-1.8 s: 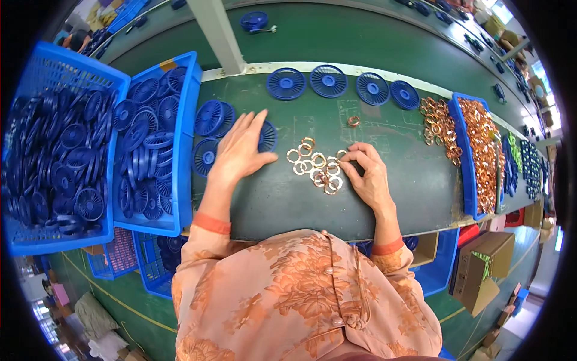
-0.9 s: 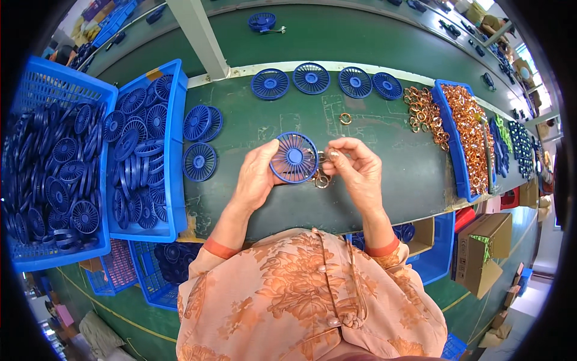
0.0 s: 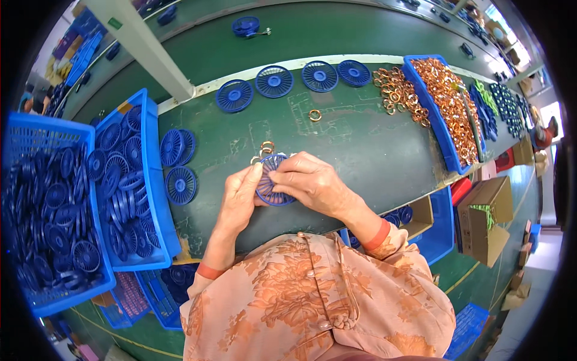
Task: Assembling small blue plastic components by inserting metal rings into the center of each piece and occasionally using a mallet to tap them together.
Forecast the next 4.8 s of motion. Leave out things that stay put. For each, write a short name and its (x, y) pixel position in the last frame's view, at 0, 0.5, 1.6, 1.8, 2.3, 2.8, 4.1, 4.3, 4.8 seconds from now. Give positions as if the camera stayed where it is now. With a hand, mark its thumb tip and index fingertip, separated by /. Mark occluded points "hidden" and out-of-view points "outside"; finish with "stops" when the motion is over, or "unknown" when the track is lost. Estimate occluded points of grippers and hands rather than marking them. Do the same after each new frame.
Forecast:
blue plastic fan grille: (276, 180) (286, 126) (363, 106) stops
blue plastic fan grille: (171, 147) (171, 147) (180, 145) (202, 158) (218, 176) (251, 173) (318, 113) stops
blue plastic fan grille: (183, 147) (183, 147) (183, 147) (215, 162) (224, 185) (213, 176) (213, 176) (213, 176) (218, 178)
copper metal ring: (315, 115) (314, 116) (330, 156) (307, 166) (279, 169) (263, 170) hidden hidden hidden
copper metal ring: hidden hidden hidden hidden hidden hidden (300, 188) (313, 189) (298, 174)
left hand: (256, 164)/(275, 166) (289, 129)/(284, 119) (194, 146)/(174, 137) (214, 160)/(194, 146) (229, 179)/(216, 161) (239, 167)/(252, 162) (317, 125)/(327, 113) (328, 133)/(329, 110) (232, 197)/(213, 165)
right hand: (279, 188)/(275, 176) (314, 128)/(319, 119) (334, 162)/(330, 141) (316, 167)/(307, 149) (285, 174)/(277, 158) (267, 179)/(263, 161) (303, 198)/(304, 192) (310, 191)/(311, 188) (309, 168)/(301, 166)

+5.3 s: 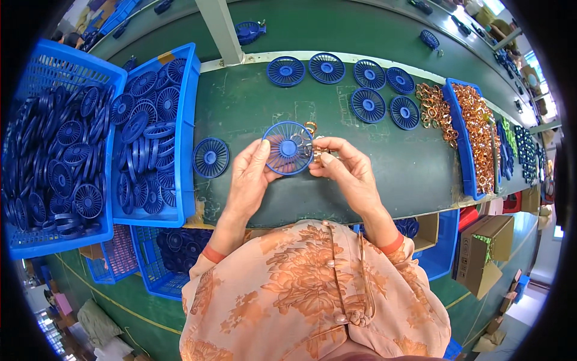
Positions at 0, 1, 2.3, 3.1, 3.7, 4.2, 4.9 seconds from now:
blue plastic fan grille: (288, 148) (303, 160) (369, 105) stops
blue plastic fan grille: (210, 157) (210, 157) (219, 155) (276, 152) (278, 155) (283, 157) (292, 142)
copper metal ring: (318, 154) (300, 157) hidden hidden hidden hidden hidden
copper metal ring: hidden hidden (271, 170) (301, 155) (276, 157) (285, 157) (293, 140)
left hand: (263, 140)/(282, 139) (294, 156)/(295, 149) (230, 171)/(217, 148) (263, 153)/(269, 144) (264, 155)/(273, 150) (276, 163)/(274, 153) (287, 139)/(281, 134)
right hand: (319, 157)/(315, 141) (305, 172)/(302, 150) (282, 181)/(281, 172) (304, 154)/(299, 146) (283, 162)/(280, 147) (288, 163)/(289, 149) (292, 147)/(293, 112)

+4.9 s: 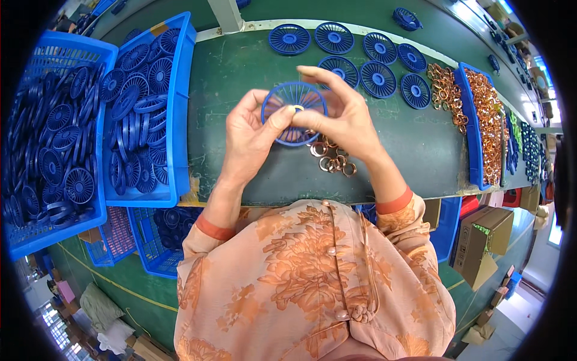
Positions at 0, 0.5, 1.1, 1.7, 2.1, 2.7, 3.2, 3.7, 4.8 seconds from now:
blue plastic fan grille: (295, 113) (286, 95) (248, 44) stops
blue plastic fan grille: hidden hidden hidden (167, 39) (229, 34) (287, 124) (286, 125) (286, 125) (287, 132)
copper metal ring: (296, 110) (292, 98) hidden hidden hidden hidden hidden hidden hidden
copper metal ring: hidden hidden hidden (315, 143) (321, 131) (324, 128) (319, 128) (326, 124) (287, 130)
left hand: (290, 110)/(283, 103) (283, 96)/(278, 86) (258, 57)/(250, 41) (172, 45)/(159, 44) (225, 42)/(214, 43) (275, 122)/(274, 118) (272, 122)/(274, 119) (271, 120)/(274, 119) (277, 123)/(284, 123)
right hand: (295, 118)/(297, 80) (302, 106)/(306, 88) (316, 148)/(320, 146) (313, 147)/(320, 145) (323, 139)/(324, 138) (328, 129)/(326, 122) (327, 126)/(319, 116) (340, 125)/(330, 109) (293, 138)/(291, 125)

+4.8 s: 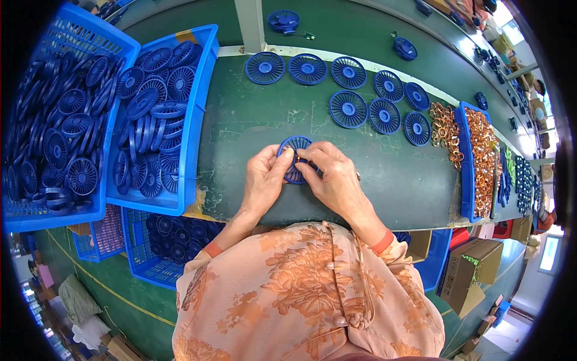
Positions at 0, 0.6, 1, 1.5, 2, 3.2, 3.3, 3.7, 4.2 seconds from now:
blue plastic fan grille: (265, 68) (265, 68) (265, 68) (281, 68) (287, 68) stops
blue plastic fan grille: (297, 160) (298, 166) (277, 134) (245, 68) (241, 70) stops
blue plastic fan grille: hidden hidden hidden hidden (187, 53) (281, 157) (282, 158) (288, 156) (289, 158)
blue plastic fan grille: (307, 69) (307, 69) (307, 69) (322, 75) stops
blue plastic fan grille: (348, 72) (348, 72) (348, 72) (356, 76) (361, 76) stops
copper metal ring: (298, 158) (297, 165) (281, 136) hidden hidden hidden hidden hidden hidden
copper metal ring: hidden hidden hidden hidden hidden (329, 158) (329, 162) (327, 162) (302, 159)
left hand: (288, 150)/(294, 150) (292, 152)/(298, 156) (275, 129)/(279, 125) (242, 79)/(239, 70) (201, 65)/(199, 51) (274, 155)/(269, 151) (275, 157)/(270, 152) (278, 154)/(276, 146) (273, 151)/(282, 150)
right hand: (302, 166)/(302, 153) (302, 173)/(300, 159) (283, 143)/(280, 122) (275, 87)/(272, 69) (309, 108)/(308, 93) (333, 157)/(331, 151) (331, 159)/(328, 153) (325, 162)/(324, 153) (303, 168)/(302, 149)

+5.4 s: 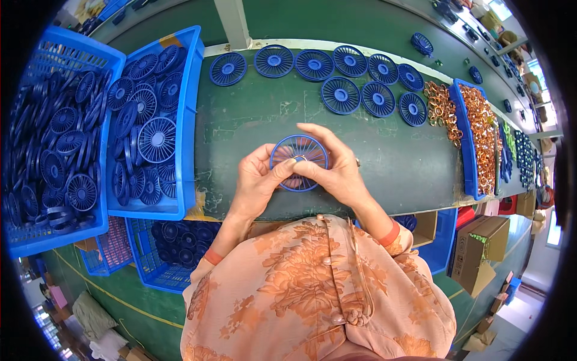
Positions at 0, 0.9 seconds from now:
blue plastic fan grille: (299, 162) (292, 99)
left hand: (291, 162)/(292, 154) (297, 120)/(304, 103)
right hand: (294, 166)/(294, 137) (360, 172)/(359, 164)

